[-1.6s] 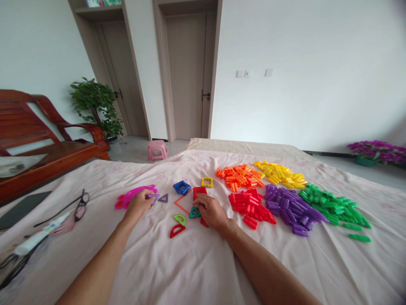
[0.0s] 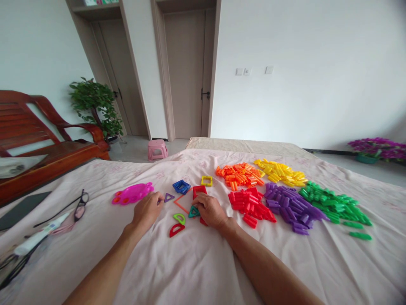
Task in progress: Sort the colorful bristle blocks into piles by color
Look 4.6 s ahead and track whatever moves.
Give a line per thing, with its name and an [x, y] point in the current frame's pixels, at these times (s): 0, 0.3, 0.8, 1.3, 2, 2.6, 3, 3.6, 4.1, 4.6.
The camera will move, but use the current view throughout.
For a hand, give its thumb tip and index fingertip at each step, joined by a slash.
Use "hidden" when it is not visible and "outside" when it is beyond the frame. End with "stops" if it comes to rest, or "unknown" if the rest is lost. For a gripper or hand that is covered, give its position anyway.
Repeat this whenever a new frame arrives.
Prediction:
left hand: [161, 201]/[163, 201] [176, 205]/[182, 201] [175, 194]/[176, 185] [182, 191]/[180, 184] [186, 190]/[176, 180] stops
right hand: [200, 205]/[192, 208] [200, 205]/[192, 206] [207, 196]/[200, 194] [208, 197]/[200, 195] [211, 193]/[206, 185] [210, 195]/[204, 189] [209, 195]/[202, 190] stops

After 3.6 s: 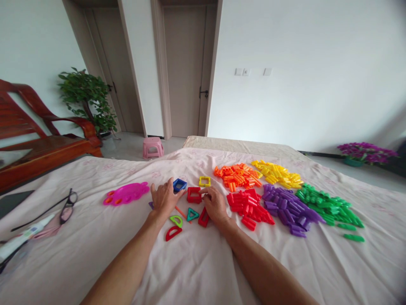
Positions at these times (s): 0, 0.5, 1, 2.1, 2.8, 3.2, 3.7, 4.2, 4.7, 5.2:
left hand: [183, 190]/[174, 179] [183, 190]/[173, 177] [182, 190]/[173, 177] [181, 190]/[173, 177] [180, 191]/[172, 177] [181, 191]/[173, 177] [181, 191]/[174, 179] [179, 193]/[177, 181] [179, 194]/[178, 181] [182, 190]/[183, 185]

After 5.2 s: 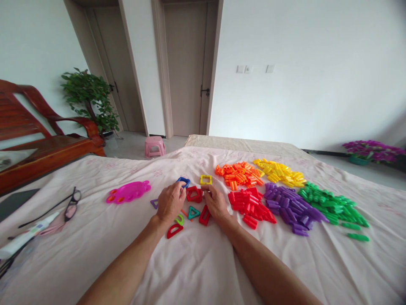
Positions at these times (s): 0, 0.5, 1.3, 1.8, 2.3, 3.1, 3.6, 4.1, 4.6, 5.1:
stack of dark blue square tiles: [183, 181] [183, 181] [183, 181] hidden hidden [197, 173] [208, 168] stops
stack of red square tiles: [194, 194] [196, 194] [208, 191] stops
left hand: [183, 189]/[184, 183] [192, 200]/[194, 187] [204, 194]/[206, 185] [192, 191]/[197, 176] unknown
right hand: [207, 193]/[201, 189] [208, 193]/[201, 188] [214, 189]/[209, 184] [214, 185]/[210, 179] [214, 185]/[211, 179] [215, 188]/[211, 181] [215, 187]/[211, 181] [215, 187]/[211, 181] [217, 185]/[212, 180] [209, 217]/[205, 202]

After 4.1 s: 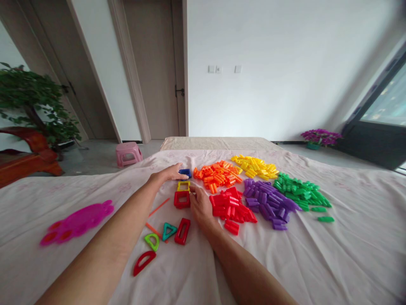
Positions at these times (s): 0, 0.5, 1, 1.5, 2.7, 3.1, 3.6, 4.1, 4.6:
stack of red rectangular tiles: [183, 231] [183, 231] [183, 231] [180, 231] [181, 232] [181, 232] [181, 232] [183, 233] [199, 206]
left hand: [187, 179]/[184, 166] [144, 221]/[153, 205] [159, 244]/[165, 225] [164, 236]/[169, 226] [178, 208]/[176, 191] [180, 207]/[177, 191] [180, 204]/[173, 190] [159, 201]/[163, 199] [160, 202]/[163, 200]
right hand: [192, 194]/[188, 187] [192, 193]/[187, 187] [185, 234]/[179, 217] [182, 241]/[184, 230] [194, 210]/[187, 195] [189, 211]/[186, 194] [192, 208]/[187, 201] [188, 243]/[185, 237] [196, 211]/[202, 204]

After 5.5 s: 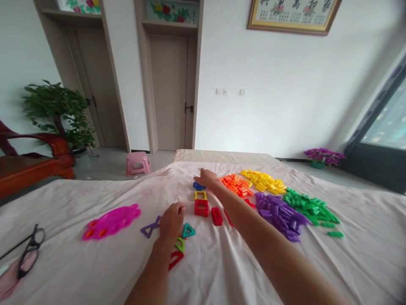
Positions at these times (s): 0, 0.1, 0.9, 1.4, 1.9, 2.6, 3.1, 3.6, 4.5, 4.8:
stack of dark blue square tiles: [199, 185] [198, 186] [194, 182] [194, 182] [200, 185] [200, 185] [203, 183] [199, 183] [209, 243] [202, 247]
left hand: [181, 207]/[185, 207] [182, 208]/[185, 206] [183, 208]/[186, 206] [182, 205]/[186, 203] [191, 216]/[190, 212] [190, 205]/[187, 198] [204, 184]/[200, 179] [203, 185]/[199, 182] [213, 240]/[214, 227] [203, 260]/[197, 229]
right hand: [195, 178]/[201, 173] [193, 180]/[199, 174] [195, 185]/[195, 178] [193, 186]/[194, 182] [212, 211]/[204, 209] [220, 226]/[210, 224] [224, 220]/[217, 217] [225, 221]/[217, 216] [209, 236]/[200, 228] [210, 248]/[198, 231]

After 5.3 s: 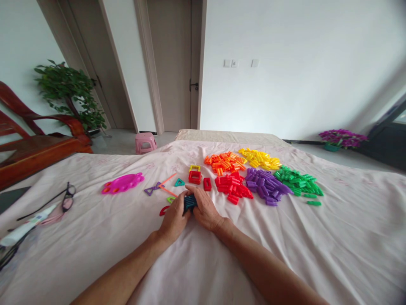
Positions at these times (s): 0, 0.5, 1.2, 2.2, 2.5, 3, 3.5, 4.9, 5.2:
stack of dark blue square tiles: [189, 202] [187, 203] [192, 209] [189, 209] [189, 208] [188, 205] [184, 207] [183, 209] [182, 212]
light blue square tile: hidden hidden [184, 204] [160, 192] [159, 193] stops
left hand: [188, 209]/[191, 192] [181, 207]/[188, 198] [185, 209]/[186, 195] [165, 194]/[164, 183] [174, 198]/[175, 191] [189, 217]/[185, 197] [186, 205]/[182, 194] [179, 219]/[175, 193] [182, 229]/[180, 203]
right hand: [198, 209]/[186, 189] [195, 204]/[183, 189] [201, 203]/[192, 199] [198, 198]/[191, 200] [197, 205]/[192, 205] [195, 209]/[191, 208] [188, 204]/[187, 204] [189, 211]/[185, 210] [188, 218]/[185, 208]

